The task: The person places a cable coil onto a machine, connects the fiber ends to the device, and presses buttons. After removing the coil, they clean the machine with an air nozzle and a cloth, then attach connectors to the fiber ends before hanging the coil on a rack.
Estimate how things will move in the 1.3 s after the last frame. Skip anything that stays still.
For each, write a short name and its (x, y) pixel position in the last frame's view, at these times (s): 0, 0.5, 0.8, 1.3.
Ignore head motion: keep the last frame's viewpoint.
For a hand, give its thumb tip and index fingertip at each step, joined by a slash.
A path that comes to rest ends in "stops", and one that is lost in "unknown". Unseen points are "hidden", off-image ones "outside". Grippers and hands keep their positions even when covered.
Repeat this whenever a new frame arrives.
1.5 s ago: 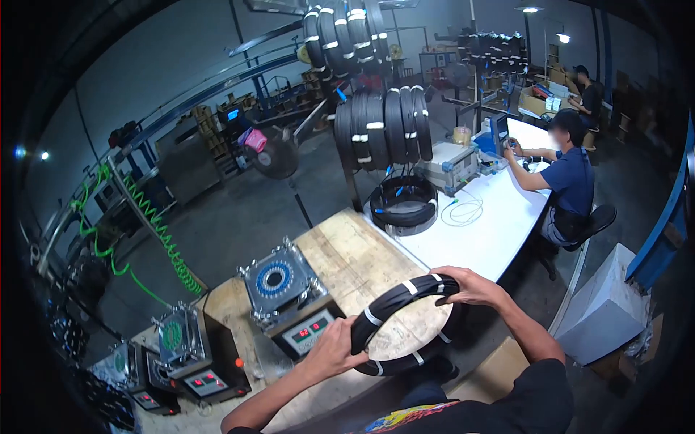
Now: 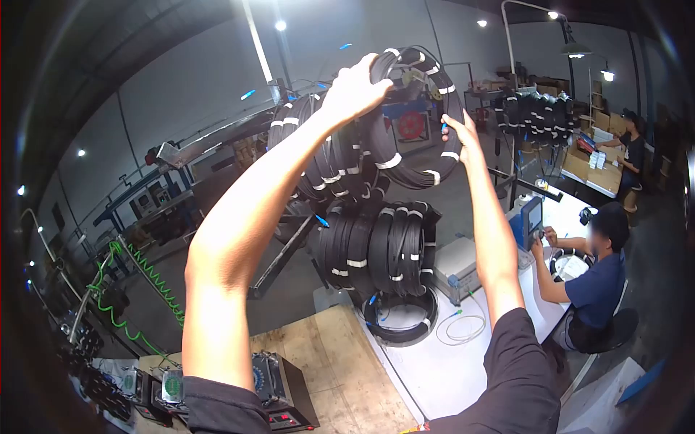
black cable coil with white tape: (413, 117) (377, 143) (375, 151) (379, 140)
left hand: (386, 83)/(370, 55) (365, 103)/(347, 82) (370, 117)/(350, 94) (357, 171)/(350, 131)
right hand: (444, 116)/(447, 111) (391, 135)/(394, 130) (383, 136)/(395, 128) (406, 138)/(413, 127)

